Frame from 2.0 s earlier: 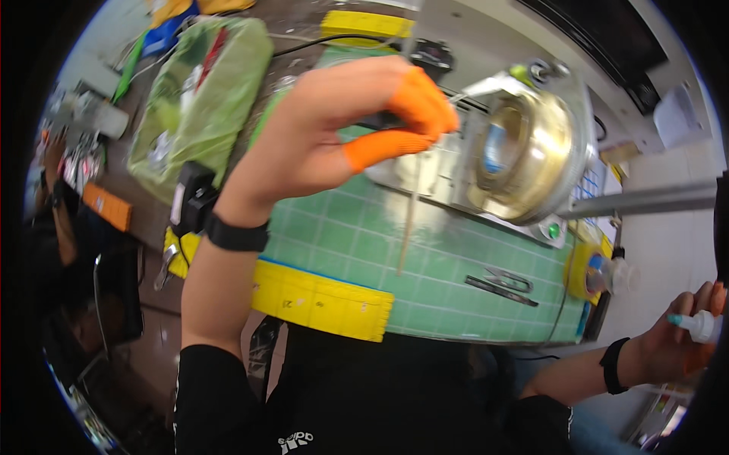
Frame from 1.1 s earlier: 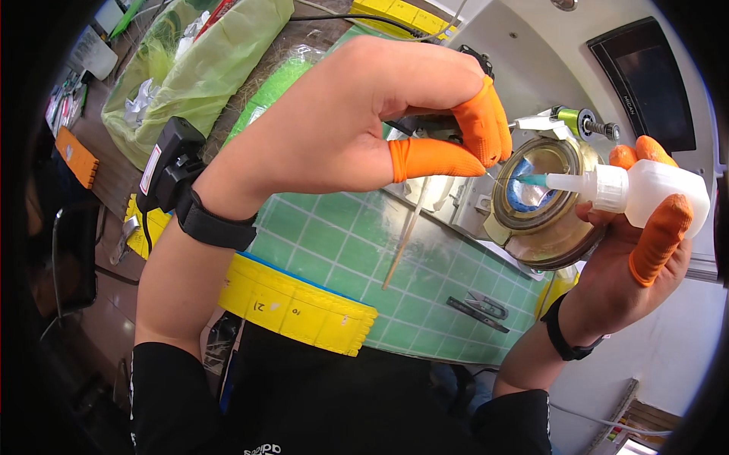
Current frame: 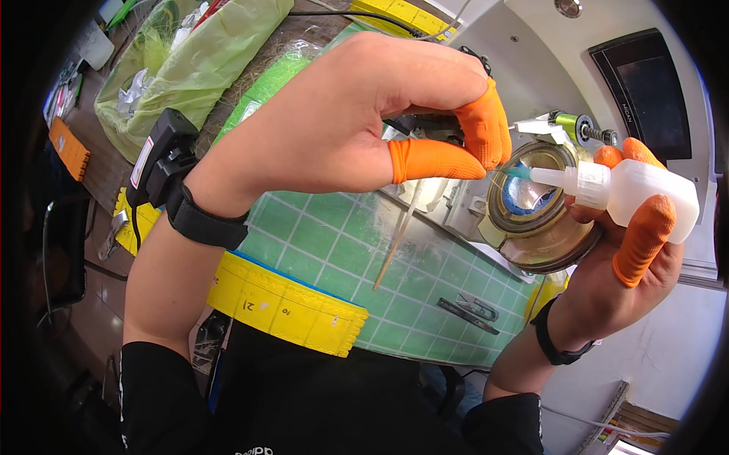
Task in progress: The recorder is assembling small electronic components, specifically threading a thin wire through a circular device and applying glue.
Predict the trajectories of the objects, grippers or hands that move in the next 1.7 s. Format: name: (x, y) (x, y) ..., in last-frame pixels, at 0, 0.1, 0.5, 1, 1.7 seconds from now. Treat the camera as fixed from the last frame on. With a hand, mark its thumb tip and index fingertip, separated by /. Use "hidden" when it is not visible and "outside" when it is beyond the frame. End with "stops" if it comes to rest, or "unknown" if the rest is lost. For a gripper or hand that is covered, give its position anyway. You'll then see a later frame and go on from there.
white glue bottle with teal needle tip: (629, 191) (631, 193) (628, 196) (627, 191) (554, 396)
left hand: (467, 177)/(471, 155) (467, 177)/(471, 155) (469, 181)/(472, 156) (466, 177)/(469, 153) (376, 102)/(396, 83)
right hand: (668, 212)/(639, 150) (667, 213)/(640, 150) (668, 217)/(641, 150) (664, 215)/(641, 149) (525, 404)/(547, 383)

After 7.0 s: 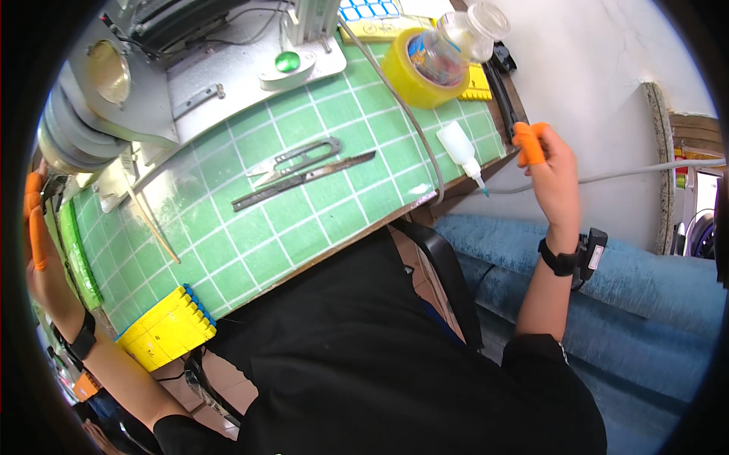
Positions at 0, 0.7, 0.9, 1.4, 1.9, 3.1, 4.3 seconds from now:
white glue bottle with teal needle tip: (459, 148) (464, 150) (603, 75) (599, 4) (552, 2) hidden hidden
right hand: (525, 130)/(521, 136) (460, 164)/(474, 140) (590, 80)/(588, 64) (607, 1)/outside outside unknown

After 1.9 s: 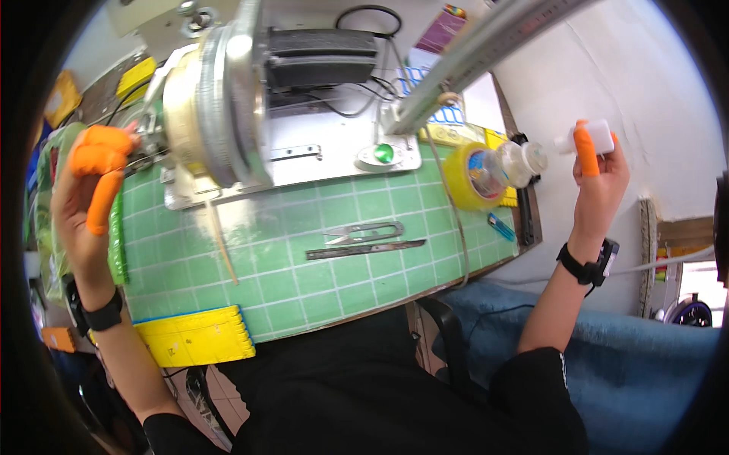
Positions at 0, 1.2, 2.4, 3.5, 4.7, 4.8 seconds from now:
white glue bottle with teal needle tip: (587, 138) outside outside (633, 178) hidden hidden
left hand: (120, 175)/(121, 157) (150, 166)/(135, 157) unknown

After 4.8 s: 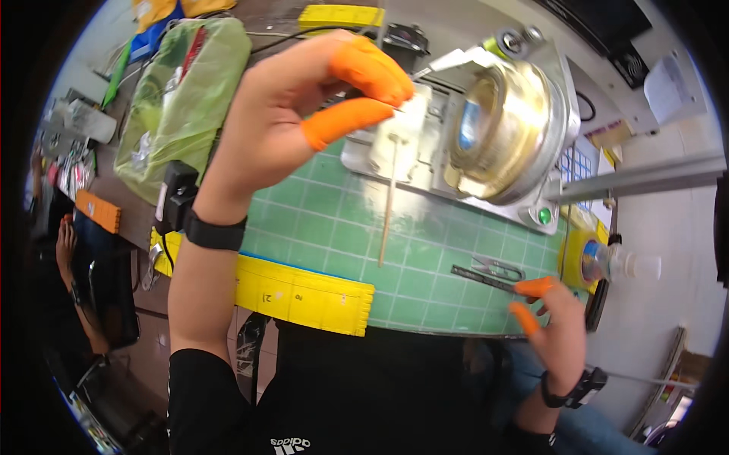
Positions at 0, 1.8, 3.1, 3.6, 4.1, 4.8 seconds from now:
long dark metal blade tool: (490, 281) (565, 119) (479, 276) stops
right hand: (517, 311)/(526, 292) (515, 110)/(514, 79) (568, 216)/(589, 200) (589, 217)/(601, 214) (619, 246)/(608, 220) unknown

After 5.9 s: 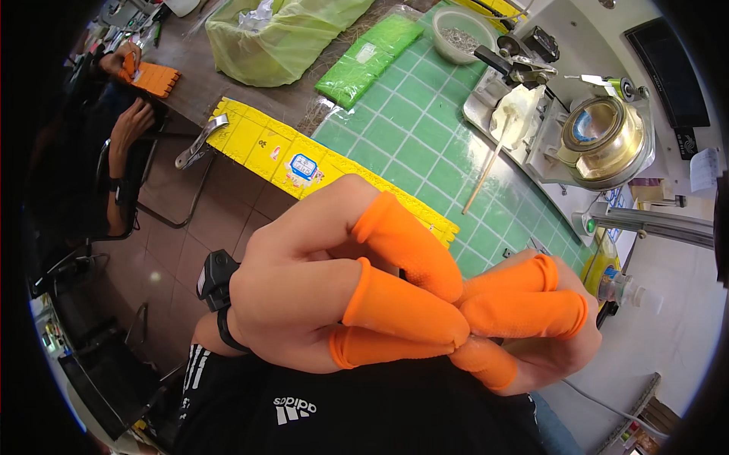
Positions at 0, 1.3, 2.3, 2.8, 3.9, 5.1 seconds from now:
thin wire with small metal hook: (469, 336) (468, 306) (475, 329) (449, 293) hidden hidden
left hand: (426, 344)/(442, 329) (431, 310)/(446, 279) (436, 312)/(449, 305) (425, 300)/(430, 257) (73, 296)/(66, 290) (244, 177)/(234, 158)
right hand: (427, 354)/(472, 305) (448, 302)/(482, 282) (453, 362)/(487, 302) (430, 307)/(477, 271) (329, 320)/(329, 290) (389, 244)/(371, 168)

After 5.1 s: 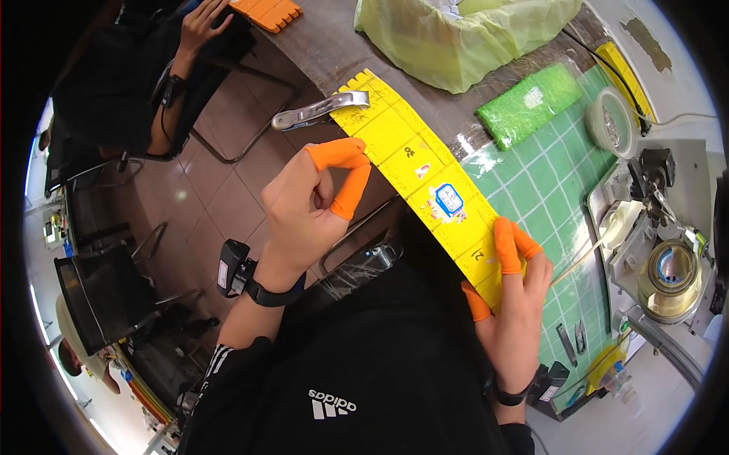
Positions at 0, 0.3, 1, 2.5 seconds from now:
left hand: (358, 172)/(358, 149) (364, 176)/(367, 157) (347, 171)/(348, 159) (388, 195)/(387, 181)
right hand: (478, 290)/(502, 223) (478, 290)/(502, 223) (477, 287)/(503, 223) (475, 294)/(500, 238)

